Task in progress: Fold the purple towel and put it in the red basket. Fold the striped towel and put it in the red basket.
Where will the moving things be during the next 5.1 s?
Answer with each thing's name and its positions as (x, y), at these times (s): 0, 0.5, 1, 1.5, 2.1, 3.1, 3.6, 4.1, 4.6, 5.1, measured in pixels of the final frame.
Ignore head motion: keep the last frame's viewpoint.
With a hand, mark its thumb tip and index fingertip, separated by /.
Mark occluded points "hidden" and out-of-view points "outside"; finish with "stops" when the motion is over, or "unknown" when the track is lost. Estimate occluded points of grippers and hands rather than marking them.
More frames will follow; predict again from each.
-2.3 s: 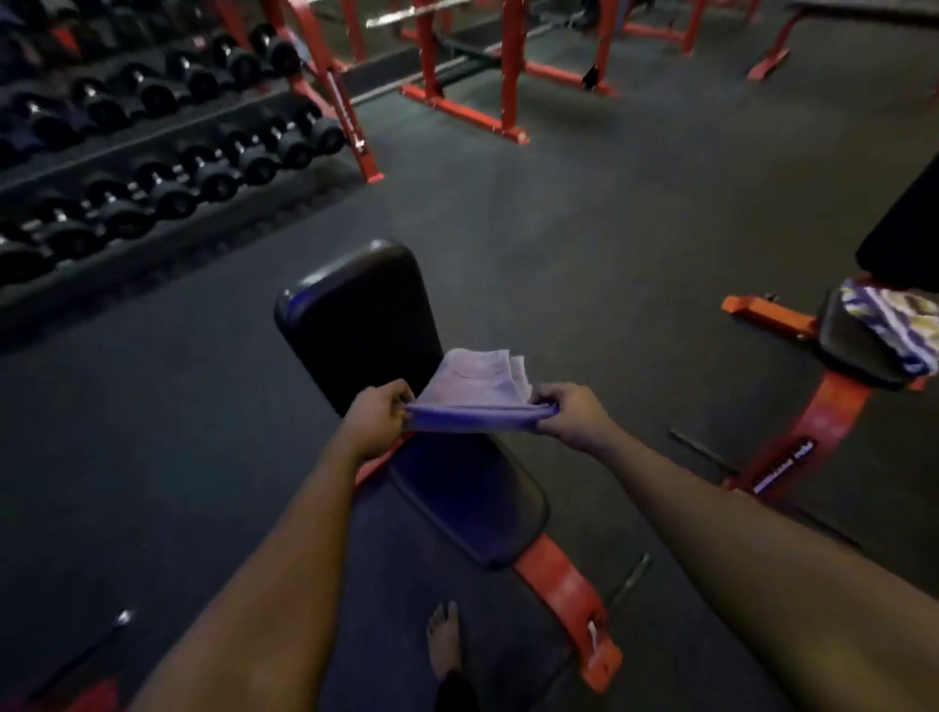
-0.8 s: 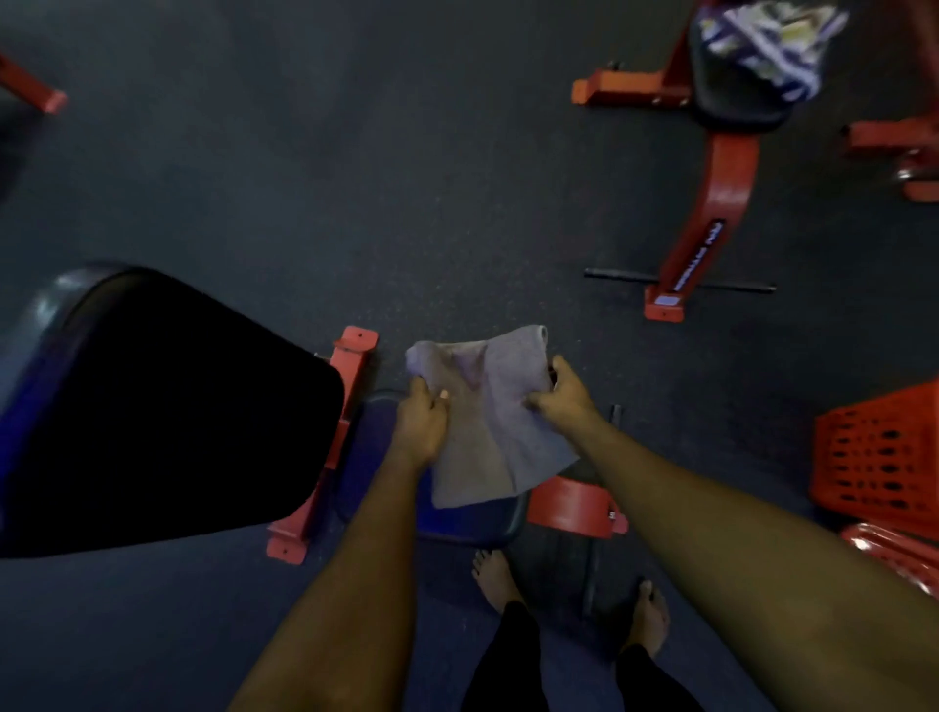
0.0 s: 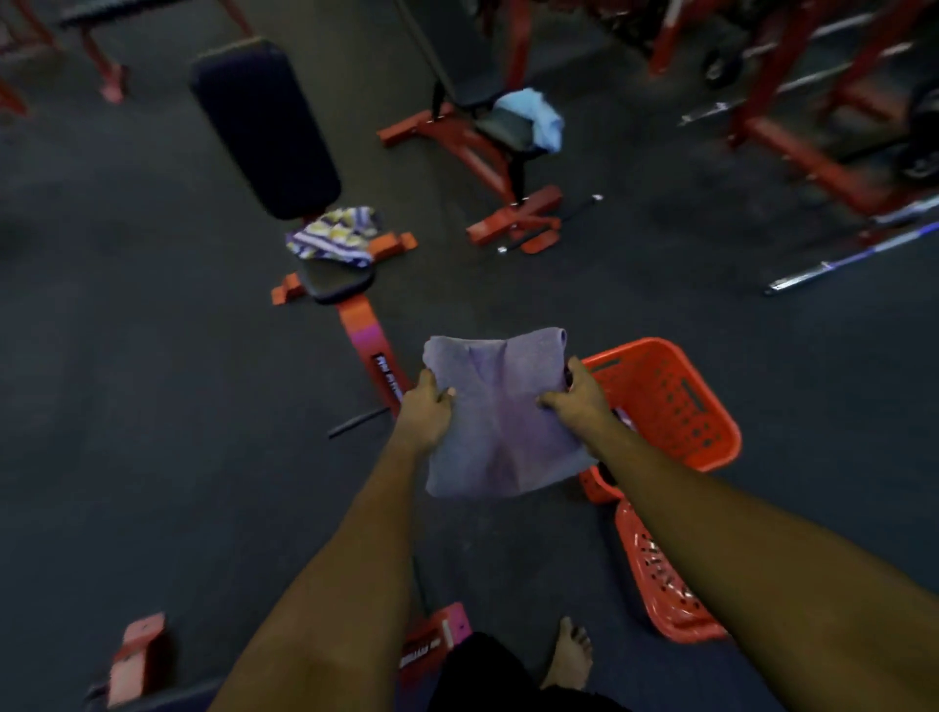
purple towel: (499, 413) (627, 402) (611, 431) stops
purple, yellow and white striped towel: (335, 236) (335, 236) (335, 236) (335, 236) (335, 236) (342, 247) (324, 223) (253, 124) (281, 95) (303, 132)
left hand: (449, 392)/(437, 385) (627, 308)/(621, 301) (642, 314)/(635, 305) (565, 188)/(562, 183) (284, 169)/(285, 171) (333, 229)/(336, 242) (281, 133)/(284, 134) (167, 102)/(178, 108) (93, 12)/(92, 28) outside
right hand: (541, 402)/(552, 377) (695, 364)/(711, 355) (704, 382)/(729, 397) (637, 226)/(643, 225) (379, 175)/(378, 169) (356, 203)/(351, 204) (297, 146)/(286, 149) outside outside outside

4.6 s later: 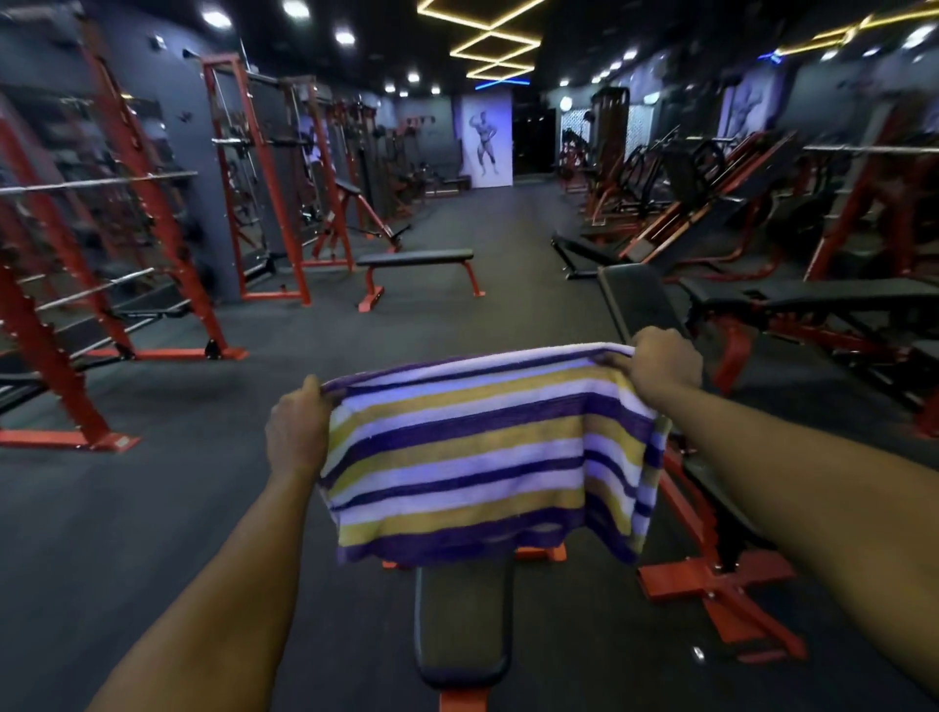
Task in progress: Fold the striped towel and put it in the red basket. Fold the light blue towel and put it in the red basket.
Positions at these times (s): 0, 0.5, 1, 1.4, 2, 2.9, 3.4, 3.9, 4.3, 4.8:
purple, yellow and white striped towel: (484, 455) (492, 499) (492, 459) (562, 486) (779, 690) outside outside stops
left hand: (327, 394)/(317, 407) (461, 378)/(444, 389) (458, 363)/(459, 342) (486, 454)/(484, 445) (751, 559)/(742, 544) outside outside outside (907, 534)/(913, 521) (772, 424)/(768, 420)
right hand: (591, 356)/(636, 364) (492, 400)/(497, 399) (505, 370)/(495, 362) (604, 394)/(614, 380) outside unknown

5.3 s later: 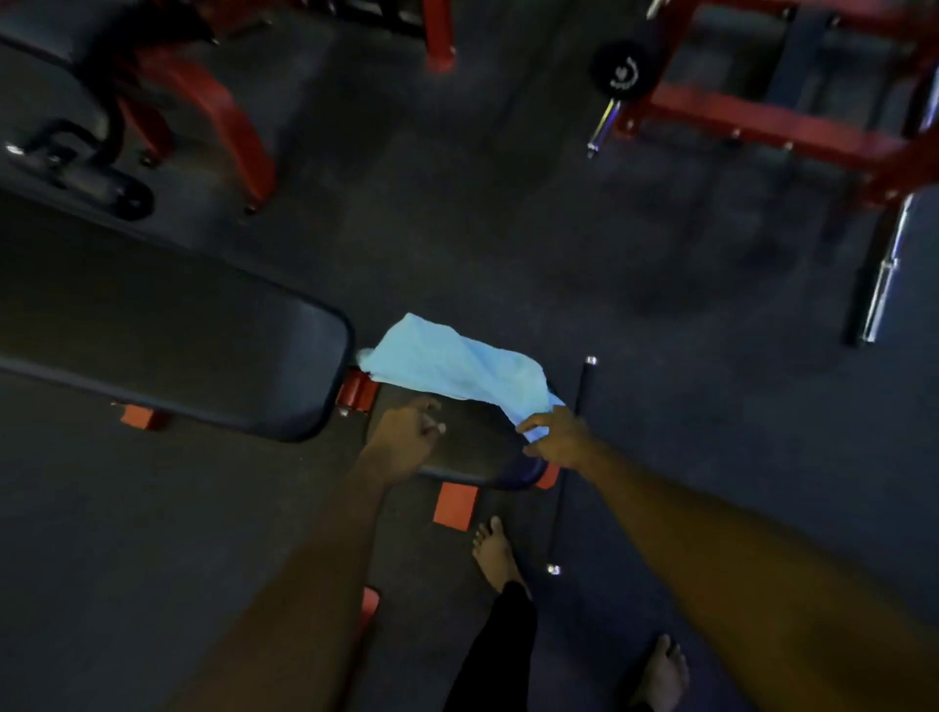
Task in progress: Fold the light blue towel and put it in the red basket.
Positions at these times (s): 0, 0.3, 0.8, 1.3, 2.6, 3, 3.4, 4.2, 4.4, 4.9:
light blue towel: (462, 367) (463, 368) (718, 533) hidden hidden hidden hidden hidden hidden hidden
left hand: (440, 427)/(438, 413) (453, 405)/(457, 383) (619, 430)/(810, 356) unknown
right hand: (525, 457)/(519, 438) (537, 424)/(532, 406) (843, 542)/(844, 538) unknown

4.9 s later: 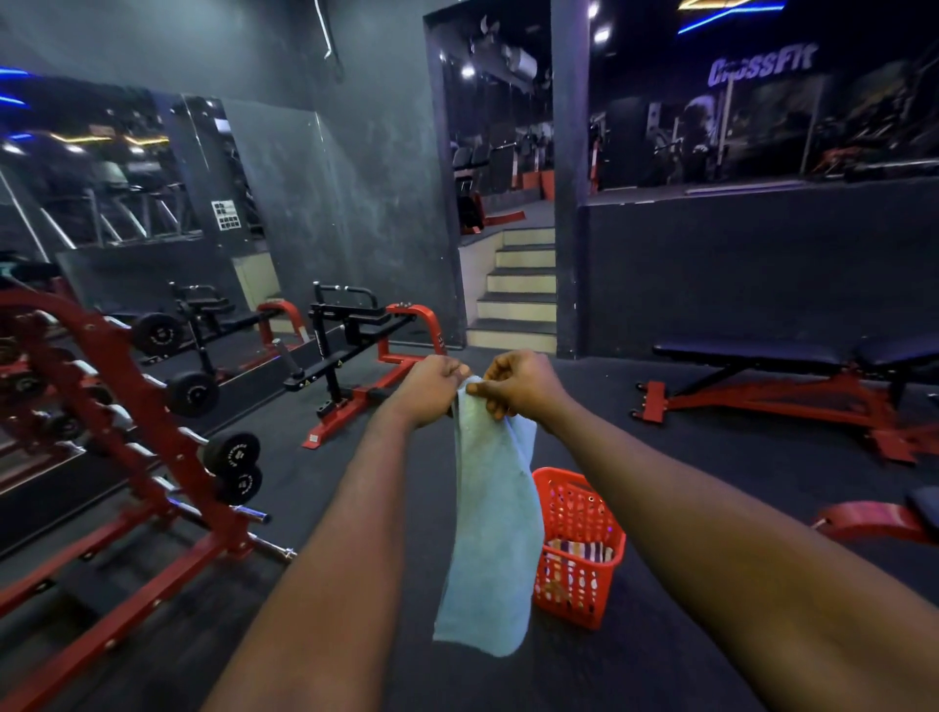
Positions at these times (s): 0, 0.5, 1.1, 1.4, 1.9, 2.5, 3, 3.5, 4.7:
light blue towel: (491, 521) (460, 493) (472, 464) (509, 467) (481, 443) (432, 436) (466, 522) (473, 469) (534, 469)
left hand: (466, 371)/(462, 392) (393, 368)/(412, 352) (425, 372)/(425, 339) (472, 328)/(474, 331) (363, 306)/(358, 306) (281, 307)/(266, 309) (329, 402)/(325, 402) (434, 406)/(445, 409) (495, 391)/(497, 388)
right hand: (471, 389)/(491, 393) (516, 466)/(530, 450) (486, 358)/(503, 324) (492, 393)/(502, 370) (506, 453)/(520, 460) (560, 426)/(570, 430) (539, 424)/(538, 424) (451, 394)/(451, 388) (585, 390)/(574, 387)

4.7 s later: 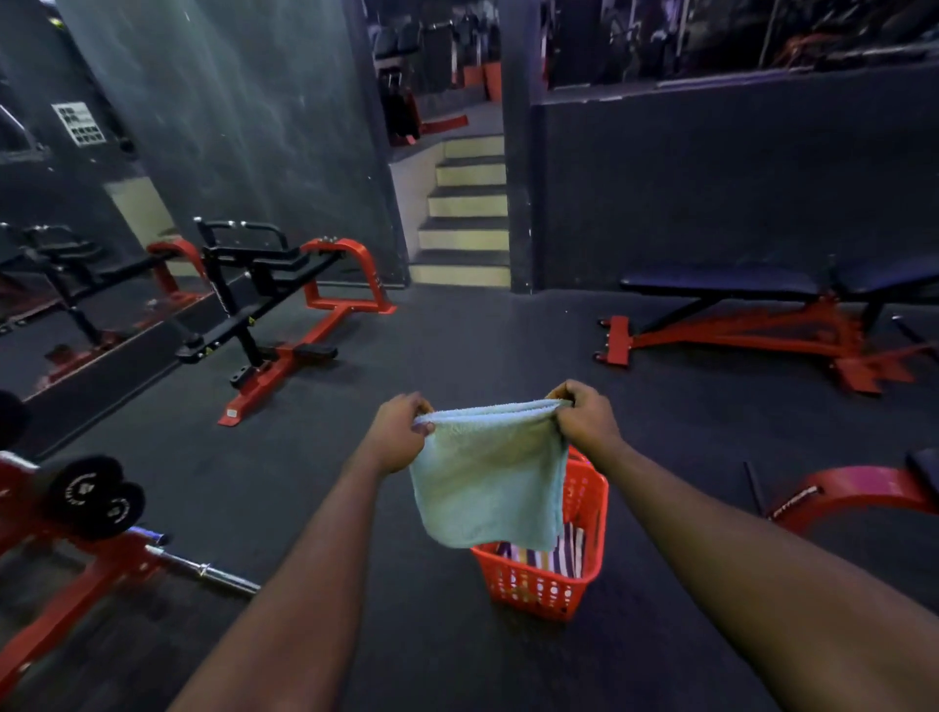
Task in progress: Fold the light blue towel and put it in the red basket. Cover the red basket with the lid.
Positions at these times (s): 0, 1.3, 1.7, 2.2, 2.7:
light blue towel: (491, 473) (522, 552) stops
red basket lid: hidden (535, 452) (535, 452) (537, 473) (537, 429)
left hand: (425, 425)/(427, 419) (486, 423)/(490, 430) (452, 388)/(458, 391) (453, 451)/(454, 453) (469, 414)/(468, 421)
right hand: (566, 414)/(548, 408) (565, 448)/(555, 446) (503, 403)/(497, 403) (481, 467)/(500, 469) (521, 417)/(530, 422)

